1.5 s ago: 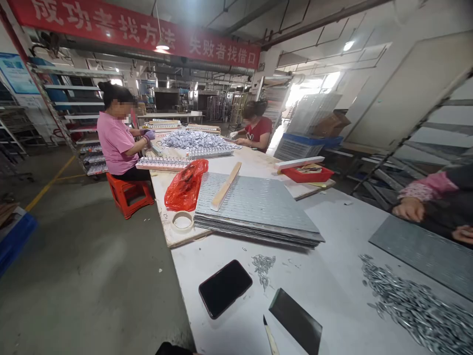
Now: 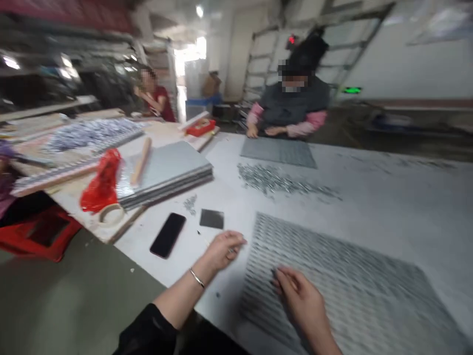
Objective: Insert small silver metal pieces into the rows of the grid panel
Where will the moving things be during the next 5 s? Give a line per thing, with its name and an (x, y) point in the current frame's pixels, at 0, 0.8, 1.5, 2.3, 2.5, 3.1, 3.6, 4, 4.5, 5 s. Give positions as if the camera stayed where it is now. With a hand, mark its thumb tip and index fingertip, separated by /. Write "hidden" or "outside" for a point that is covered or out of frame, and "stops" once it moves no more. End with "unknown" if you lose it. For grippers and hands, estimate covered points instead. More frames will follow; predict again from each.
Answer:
handful of small silver metal pieces: (232, 251) (245, 261) (257, 269) (260, 264) (259, 265) (256, 258) (265, 271) (269, 271) (265, 268) (260, 261)
small silver metal piece: (274, 273) (268, 245) hidden hidden hidden hidden hidden hidden hidden hidden
small silver metal piece: hidden hidden (270, 261) (275, 248) (275, 247) hidden hidden hidden hidden hidden
small silver metal piece: hidden hidden hidden hidden hidden hidden hidden (279, 264) (296, 259) (283, 252)
left hand: (245, 241)/(239, 239) (256, 254)/(251, 262) (271, 259)/(264, 269) (275, 251)/(272, 262) (274, 251)/(271, 262) (265, 241)/(267, 256) (274, 252)/(278, 269) (282, 258)/(273, 268) (276, 252)/(273, 264) (273, 247)/(269, 257)
right hand: (275, 269)/(274, 271) (271, 246)/(267, 250) (275, 265)/(271, 263) (277, 249)/(274, 253) (278, 249)/(274, 253) (277, 249)/(273, 252) (279, 272)/(276, 276) (286, 269)/(283, 270) (299, 259)/(295, 260) (286, 253)/(283, 256)

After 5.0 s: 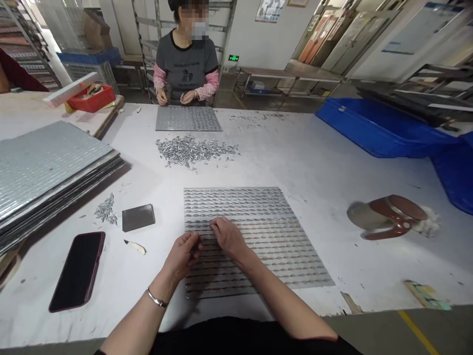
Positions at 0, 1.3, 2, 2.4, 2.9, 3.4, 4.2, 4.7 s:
handful of small silver metal pieces: (194, 250) (178, 240) (196, 260) (223, 261) (216, 259) (205, 249) (190, 235) (191, 235)
small silver metal piece: hidden hidden (208, 243) hidden hidden hidden (222, 227) (220, 223)
left hand: (200, 232)/(200, 240) (181, 224)/(182, 227) (195, 235)/(204, 245) (225, 231)/(234, 246) (218, 240)/(220, 250) (226, 245)/(225, 256) (196, 220)/(193, 218) (197, 218)/(196, 223)
right hand: (214, 225)/(212, 228) (201, 233)/(195, 228) (213, 248)/(204, 243) (231, 256)/(223, 257) unknown

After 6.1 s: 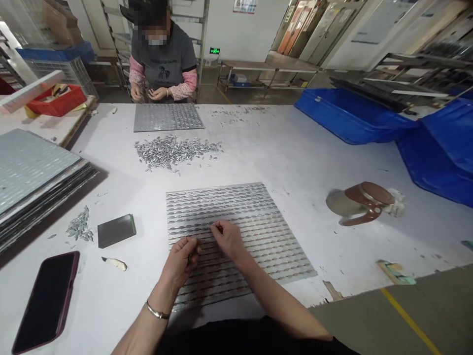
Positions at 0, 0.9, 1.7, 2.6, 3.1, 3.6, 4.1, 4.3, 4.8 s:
handful of small silver metal pieces: (190, 258) (191, 257) (203, 268) (201, 266) (200, 265) (205, 271) stops
small silver metal piece: hidden hidden (210, 248) (220, 224) hidden hidden hidden hidden hidden
small silver metal piece: hidden hidden hidden hidden hidden hidden (215, 253) (222, 249) (227, 223)
left hand: (198, 238)/(198, 244) (191, 233)/(201, 242) (209, 245)/(210, 256) (210, 246)/(204, 255) (208, 246)/(205, 253) (204, 242)/(212, 247) (217, 253)/(211, 262) (217, 252)/(212, 263) (214, 248)/(209, 259)
right hand: (214, 226)/(213, 231) (209, 229)/(204, 230) (213, 253)/(211, 256) (220, 224)/(219, 226) (223, 224)/(223, 221) (207, 264)/(206, 269) (219, 257)/(213, 257) (227, 251)/(220, 251) (228, 225)/(225, 226)

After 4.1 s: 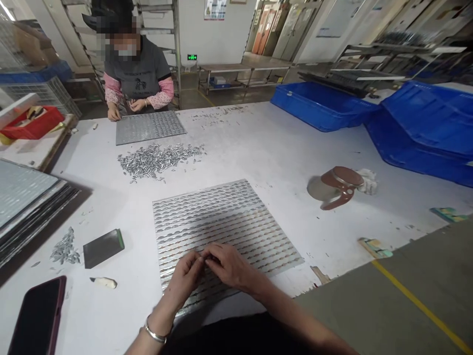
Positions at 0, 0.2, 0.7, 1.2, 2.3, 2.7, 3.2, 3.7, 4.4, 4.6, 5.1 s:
handful of small silver metal pieces: (195, 276) (194, 276) (194, 275) (193, 275) (195, 277) (194, 276) (192, 275) (194, 274) (213, 268) (218, 266) (220, 269)
small silver metal piece: (203, 257) (209, 252) (214, 225) (214, 225) hidden hidden hidden hidden hidden hidden hidden
small silver metal piece: hidden hidden hidden hidden hidden (204, 259) (222, 222) hidden hidden hidden hidden
small silver metal piece: hidden hidden hidden hidden hidden hidden hidden hidden (227, 243) (231, 224) (227, 220)
left hand: (204, 257)/(200, 268) (204, 257)/(202, 268) (201, 253)/(198, 264) (200, 253)/(198, 264) (194, 248)/(202, 254) (202, 255)/(199, 266) (199, 253)/(199, 263) (199, 249)/(203, 258) unknown
right hand: (207, 262)/(201, 262) (214, 254)/(208, 255) (215, 227)/(213, 228) (216, 226)/(213, 228) (204, 272)/(197, 272) (206, 262)/(204, 261) (224, 222)/(223, 226) (224, 227)/(223, 226) (239, 244)/(231, 243) (234, 227)/(230, 227) (230, 221)/(227, 221)

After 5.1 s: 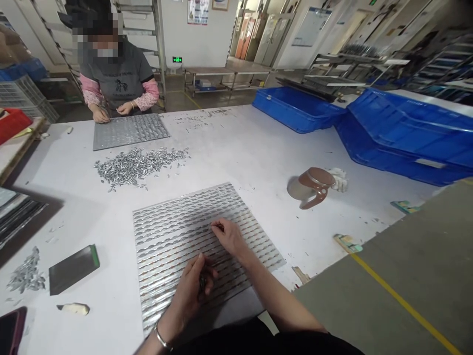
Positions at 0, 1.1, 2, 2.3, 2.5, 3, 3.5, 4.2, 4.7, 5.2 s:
small silver metal piece: hidden hidden (213, 262) (221, 226) (217, 224) hidden hidden hidden hidden hidden
small silver metal piece: hidden hidden hidden hidden hidden hidden (207, 258) (208, 256) (224, 221) hidden
left hand: (203, 253)/(212, 262) (201, 258)/(207, 253) (210, 258)/(209, 272) (209, 262)/(207, 255) (208, 257)/(206, 256) (209, 258)/(209, 256) (206, 255)/(207, 265) (204, 258)/(205, 262) (206, 255)/(205, 258) (209, 258)/(206, 253)
right hand: (215, 227)/(211, 227) (213, 279)/(208, 281) (219, 264)/(211, 261) (222, 226)/(220, 229) (218, 223)/(217, 227) (219, 227)/(219, 222) (211, 261)/(207, 260) (213, 253)/(210, 254) (225, 221)/(223, 224) (221, 233)/(219, 236)

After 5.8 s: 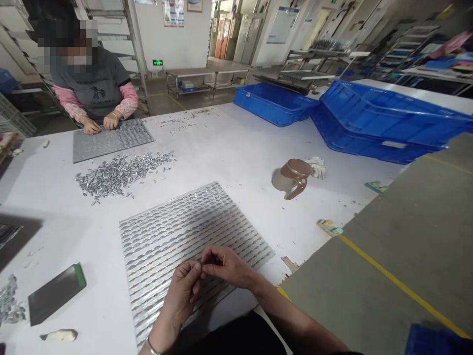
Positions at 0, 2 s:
left hand: (199, 263)/(201, 273) (201, 273)/(201, 271)

